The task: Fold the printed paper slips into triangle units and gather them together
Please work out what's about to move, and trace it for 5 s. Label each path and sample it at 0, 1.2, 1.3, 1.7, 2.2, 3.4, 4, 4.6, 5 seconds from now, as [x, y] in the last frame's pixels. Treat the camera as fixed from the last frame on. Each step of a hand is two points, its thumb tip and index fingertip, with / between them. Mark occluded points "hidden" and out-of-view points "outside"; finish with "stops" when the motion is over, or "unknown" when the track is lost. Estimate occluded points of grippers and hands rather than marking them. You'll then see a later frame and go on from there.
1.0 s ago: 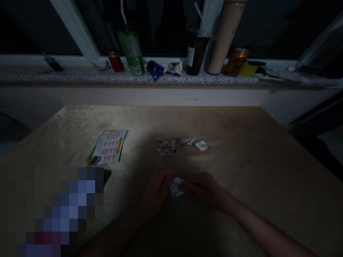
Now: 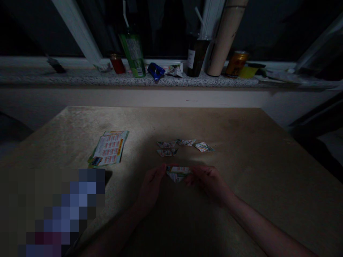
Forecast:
folded printed paper slip: [178, 173] [178, 166] [177, 166] [171, 174] [172, 178] [170, 179] [176, 178] [181, 173] [185, 171]
left hand: [168, 164]/[177, 167] [166, 165]/[175, 159] [166, 165]/[176, 162] [174, 174]/[174, 195] [181, 178]/[176, 199] [181, 179]/[177, 198] [181, 177]/[180, 198] [178, 173]/[179, 194] [176, 171]/[182, 188]
right hand: [192, 168]/[186, 178] [195, 176]/[188, 170] [194, 178]/[187, 171] [189, 184]/[179, 176] [189, 172]/[186, 192] [185, 178]/[184, 198] [186, 180]/[184, 199] [190, 174]/[196, 191] [196, 169]/[197, 184]

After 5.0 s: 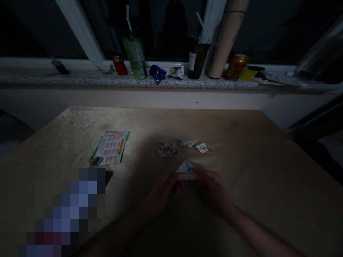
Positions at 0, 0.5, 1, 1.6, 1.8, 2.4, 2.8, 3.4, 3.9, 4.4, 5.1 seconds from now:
folded printed paper slip: [186, 171] [186, 169] [184, 167] [182, 164] [184, 168] [195, 186] [195, 189] [194, 193] [192, 202] [193, 194] [196, 181]
left hand: [177, 171]/[182, 188] [177, 171]/[181, 187] [175, 169]/[178, 187] [172, 166]/[181, 180] [174, 168]/[183, 182] [181, 178]/[183, 194] [181, 177]/[177, 193] [182, 176]/[178, 192] [179, 176]/[179, 193] [180, 179]/[177, 193] [183, 180]/[182, 188]
right hand: [197, 170]/[197, 184] [197, 170]/[198, 182] [197, 170]/[198, 181] [195, 171]/[193, 184] [194, 172]/[194, 178] [186, 179]/[183, 179] [186, 181]/[182, 176] [185, 182]/[184, 180] [183, 191]/[182, 192] [184, 185]/[184, 173] [187, 179]/[184, 182]

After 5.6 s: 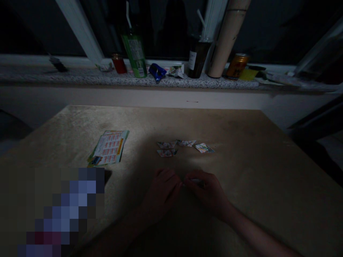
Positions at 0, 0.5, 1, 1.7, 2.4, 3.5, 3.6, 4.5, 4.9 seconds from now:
folded printed paper slip: [195, 182] [186, 168] [183, 173] [184, 168] [188, 173] [187, 170] [187, 169] [187, 170] [184, 172]
left hand: [180, 182]/[180, 192] [170, 171]/[171, 179] [172, 173]/[177, 187] [177, 175]/[177, 160] [189, 180]/[186, 157] [190, 183]/[188, 162] [190, 183]/[189, 163] [187, 177]/[192, 175] [184, 171]/[186, 176]
right hand: [186, 181]/[184, 185] [196, 166]/[189, 180] [191, 169]/[194, 185] [194, 168]/[196, 183] [196, 173]/[195, 173] [188, 178]/[188, 165] [188, 177]/[188, 164] [193, 176]/[188, 162] [194, 176]/[185, 165]

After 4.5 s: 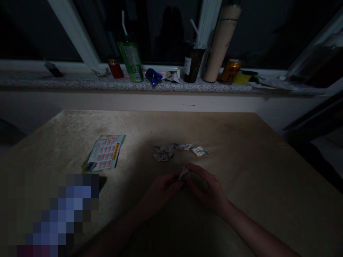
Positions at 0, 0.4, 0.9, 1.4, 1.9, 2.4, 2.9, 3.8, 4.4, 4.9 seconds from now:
folded printed paper slip: [184, 175] [180, 177] [178, 177] [176, 174] [179, 177] [182, 184] [182, 185] [181, 187] [179, 186] [184, 194]
left hand: [184, 182]/[189, 180] [180, 176]/[183, 181] [175, 175]/[176, 175] [185, 185]/[184, 179] [185, 186]/[184, 185] [187, 186]/[184, 204] [186, 185]/[186, 199] [178, 178]/[177, 195] [186, 188]/[183, 198] [180, 181]/[180, 196]
right hand: [190, 181]/[184, 167] [191, 181]/[181, 170] [189, 185]/[177, 177] [190, 181]/[180, 175] [184, 180]/[185, 190] [183, 178]/[178, 178] [184, 173]/[186, 184] [182, 176]/[184, 193] [183, 175]/[181, 189] [182, 175]/[186, 191]

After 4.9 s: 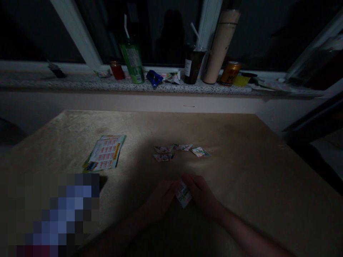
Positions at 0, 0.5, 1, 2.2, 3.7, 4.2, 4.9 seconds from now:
folded printed paper slip: [183, 193] [179, 182] [183, 181] [183, 179] [180, 184] [179, 187] [182, 178]
left hand: [180, 181]/[180, 196] [183, 186]/[178, 200] [189, 194]/[178, 208] [175, 175]/[176, 181] [184, 189]/[182, 186] [183, 188]/[180, 184] [177, 182]/[176, 177]
right hand: [182, 175]/[185, 191] [185, 175]/[186, 193] [180, 181]/[179, 194] [176, 188]/[186, 204] [185, 184]/[185, 188] [184, 184]/[180, 176] [188, 181]/[184, 176]

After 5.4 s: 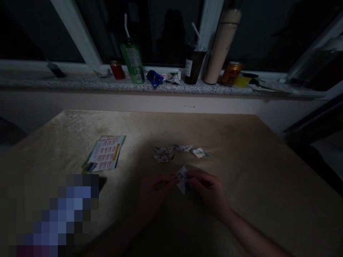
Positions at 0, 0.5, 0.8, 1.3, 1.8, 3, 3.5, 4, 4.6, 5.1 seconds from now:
folded printed paper slip: [183, 180] [183, 180] [184, 181] [184, 183] [182, 185] [181, 187] [179, 184] [175, 186] [181, 185] [181, 188]
left hand: [175, 181]/[177, 179] [176, 178]/[176, 176] [177, 178]/[178, 174] [179, 180]/[181, 187] [181, 182]/[180, 196] [181, 183]/[186, 189] [177, 178]/[181, 186] [179, 182]/[180, 188] [174, 178]/[178, 187] [182, 185]/[185, 193]
right hand: [189, 180]/[185, 176] [190, 177]/[188, 166] [190, 175]/[186, 174] [190, 176]/[186, 177] [187, 178]/[184, 177] [182, 184]/[182, 194] [185, 179]/[188, 191] [183, 183]/[187, 195] [187, 181]/[187, 192] [183, 185]/[184, 198]

